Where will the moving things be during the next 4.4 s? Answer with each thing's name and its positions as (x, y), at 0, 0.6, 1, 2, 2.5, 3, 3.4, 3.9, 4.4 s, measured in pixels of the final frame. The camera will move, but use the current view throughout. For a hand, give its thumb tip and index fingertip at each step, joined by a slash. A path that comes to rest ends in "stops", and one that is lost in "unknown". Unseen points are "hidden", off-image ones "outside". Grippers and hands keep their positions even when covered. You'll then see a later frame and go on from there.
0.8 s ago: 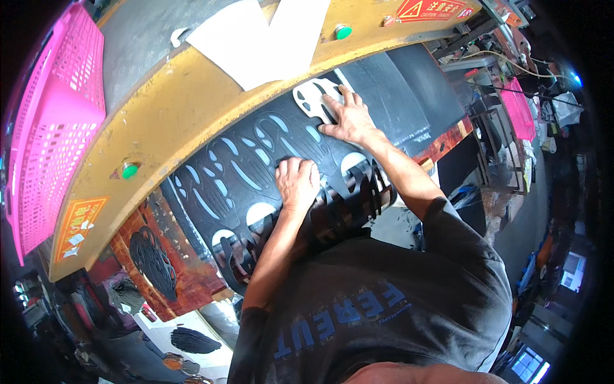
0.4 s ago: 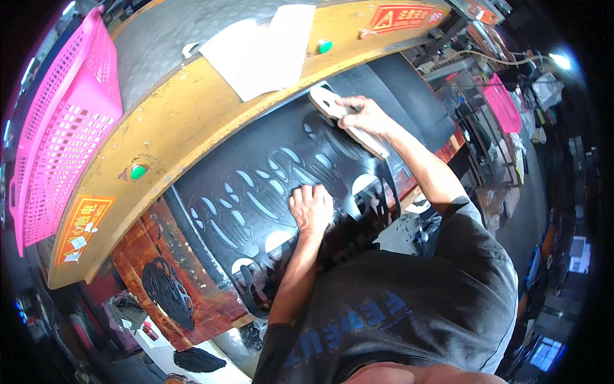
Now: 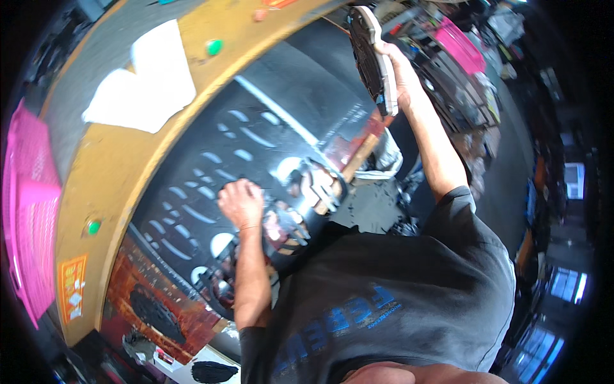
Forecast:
white sole-shaped cutting die: (372, 61) (404, 125) (406, 121) (387, 101) (322, 86) stops
left hand: (249, 185)/(245, 186) (234, 188)/(229, 189) (236, 189)/(232, 190) (243, 184)/(240, 185) stops
right hand: (377, 47)/(360, 44) (419, 123)/(395, 119) (423, 117)/(397, 109) (388, 109)/(379, 95) (344, 108)/(343, 92) (324, 79)/(322, 72) (317, 77)/(318, 75) (348, 83)/(344, 75) (316, 74)/(316, 69)

